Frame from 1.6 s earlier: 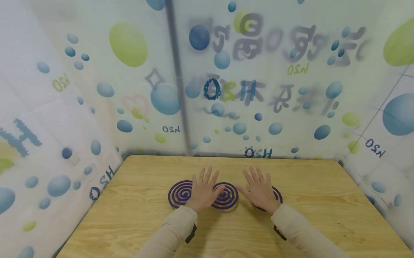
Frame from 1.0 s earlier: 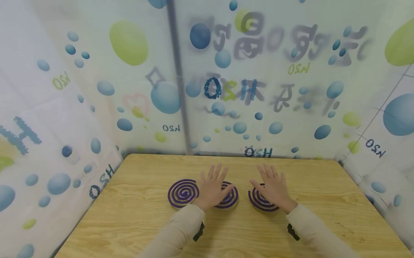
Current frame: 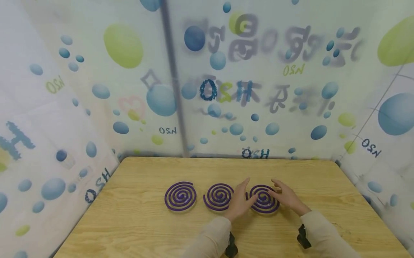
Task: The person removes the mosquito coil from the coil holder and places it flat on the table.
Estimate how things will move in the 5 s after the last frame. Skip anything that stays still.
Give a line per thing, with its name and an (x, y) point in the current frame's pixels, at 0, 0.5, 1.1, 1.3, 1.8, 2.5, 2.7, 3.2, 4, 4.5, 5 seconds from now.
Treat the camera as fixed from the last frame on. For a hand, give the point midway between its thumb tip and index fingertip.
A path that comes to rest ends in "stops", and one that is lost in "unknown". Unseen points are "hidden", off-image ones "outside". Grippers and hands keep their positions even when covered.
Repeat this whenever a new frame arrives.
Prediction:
purple spiral mosquito coil: (263, 199) (263, 199) (263, 199) (263, 199) (263, 199) (262, 191) (261, 185) (260, 177) (260, 181) stops
left hand: (250, 185) (250, 189) (249, 193) (250, 194) (250, 195) (247, 184) (243, 180) (243, 180) (246, 183) stops
right hand: (267, 186) (267, 190) (267, 191) (266, 192) (268, 191) (269, 183) (269, 178) (270, 172) (271, 180) stops

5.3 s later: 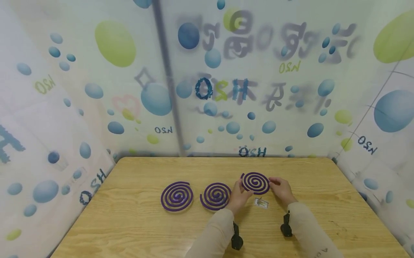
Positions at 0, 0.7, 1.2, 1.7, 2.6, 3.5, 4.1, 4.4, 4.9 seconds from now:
left hand: (244, 184) (245, 180) (231, 180) (215, 183) (211, 189) (214, 193) stops
right hand: (267, 181) (264, 177) (250, 179) (235, 185) (225, 191) (232, 192) stops

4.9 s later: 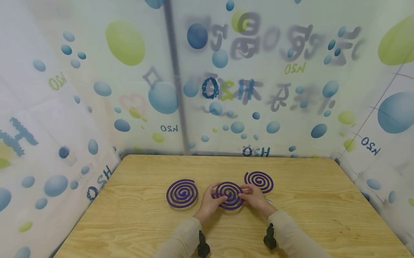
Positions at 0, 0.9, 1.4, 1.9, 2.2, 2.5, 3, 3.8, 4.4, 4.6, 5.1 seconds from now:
purple spiral mosquito coil: (229, 195) (227, 184) (227, 175) (226, 175) (227, 177) (226, 179) stops
left hand: (219, 190) (215, 180) (213, 180) (211, 180) (211, 181) (211, 181) stops
right hand: (236, 192) (236, 179) (236, 172) (236, 176) (236, 179) (235, 183) stops

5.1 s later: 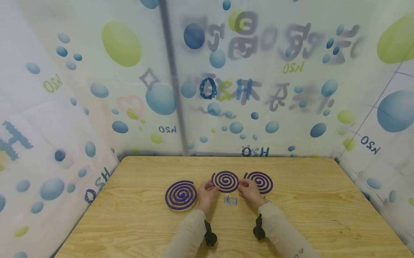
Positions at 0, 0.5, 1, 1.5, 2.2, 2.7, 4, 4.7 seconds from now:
purple spiral mosquito coil: (181, 195) (181, 195) (181, 195) (181, 195) (182, 195) (186, 197) (195, 197) (195, 197)
small metal coil holder: hidden hidden hidden hidden hidden (187, 200) (198, 200) (197, 200)
left hand: (211, 184) (211, 181) (194, 173) (167, 181) (169, 192) (174, 194) (181, 195) (180, 195)
right hand: (235, 184) (234, 177) (214, 173) (199, 180) (191, 192) (195, 192) (203, 192) (203, 193)

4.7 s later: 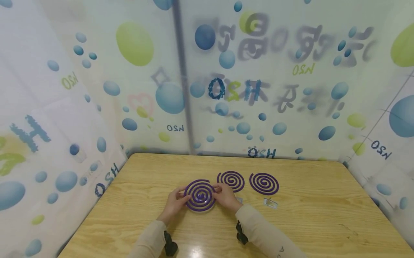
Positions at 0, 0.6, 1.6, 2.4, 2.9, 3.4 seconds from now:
purple spiral mosquito coil: (201, 195) (200, 194) (201, 177) (201, 178) stops
left hand: (186, 192) (185, 190) (186, 176) (185, 179) (184, 182) (183, 183)
right hand: (209, 191) (209, 190) (211, 174) (211, 178) (210, 181) (209, 183)

